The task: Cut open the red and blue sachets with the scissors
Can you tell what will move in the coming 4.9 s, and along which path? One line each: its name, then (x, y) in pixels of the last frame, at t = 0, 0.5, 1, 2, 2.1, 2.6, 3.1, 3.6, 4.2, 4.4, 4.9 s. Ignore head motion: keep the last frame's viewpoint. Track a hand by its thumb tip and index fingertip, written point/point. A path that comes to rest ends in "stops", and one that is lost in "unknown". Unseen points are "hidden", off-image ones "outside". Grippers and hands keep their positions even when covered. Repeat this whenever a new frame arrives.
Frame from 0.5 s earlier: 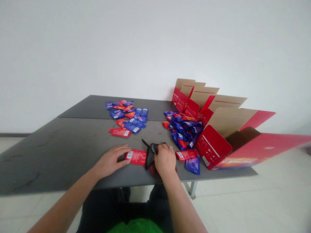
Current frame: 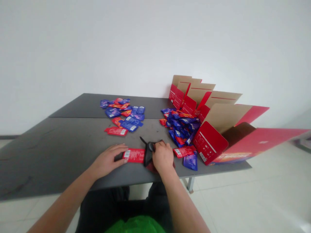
dark red tool with black trim and strap: (152, 155) (146, 156) (135, 158) (126, 157) (129, 158) (127, 159) (137, 158) (130, 158) (140, 149) (134, 156) (154, 149)
red sachet: (136, 155) (132, 154) (126, 154) (149, 152) (149, 152) (151, 151) (151, 150) (151, 149) (131, 157) (133, 156) (139, 154)
left hand: (127, 159)/(129, 150) (125, 159)/(128, 150) (125, 159)/(127, 151) (124, 159)/(128, 152) (125, 159)/(128, 152) (123, 159)/(127, 154) (125, 159)/(127, 153) (116, 167)/(122, 154) (131, 163)/(135, 149) (131, 161)/(136, 152) (132, 162)/(135, 149)
right hand: (154, 146)/(154, 148) (150, 148)/(150, 149) (140, 149)/(140, 151) (130, 148)/(130, 149) (136, 148)/(136, 149) (132, 149)/(131, 151) (137, 151)/(139, 150) (130, 151)/(133, 149) (141, 142)/(141, 137) (136, 148)/(136, 145) (156, 144)/(156, 142)

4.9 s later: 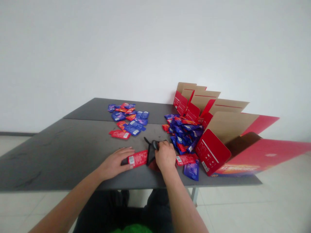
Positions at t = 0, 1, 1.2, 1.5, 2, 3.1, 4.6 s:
dark red tool with black trim and strap: (155, 154) (153, 152) (136, 161) (153, 156) (151, 157) (153, 155) (147, 156)
right hand: (157, 149)/(156, 147) (155, 147)/(154, 148) (139, 154)/(139, 152) (156, 151)/(155, 151) (156, 151)/(154, 151) (157, 150)/(157, 149) (152, 151)/(151, 151)

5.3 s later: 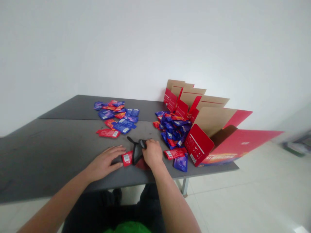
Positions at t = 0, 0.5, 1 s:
dark red tool with black trim and strap: (140, 153) (145, 150) (143, 182)
red sachet: (129, 158) (133, 155) (135, 155)
right hand: (148, 145)/(148, 144) (148, 146)/(147, 145) (148, 177)/(146, 173)

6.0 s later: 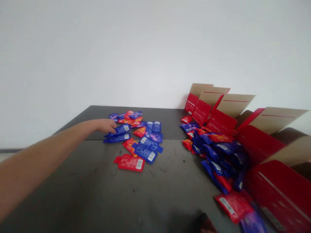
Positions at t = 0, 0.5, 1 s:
blue sachet: (120, 129) (116, 159) hidden
blue sachet: (117, 138) (105, 157) (122, 170)
left hand: (116, 134)/(111, 132) (112, 156)/(105, 158) (159, 208)/(154, 203)

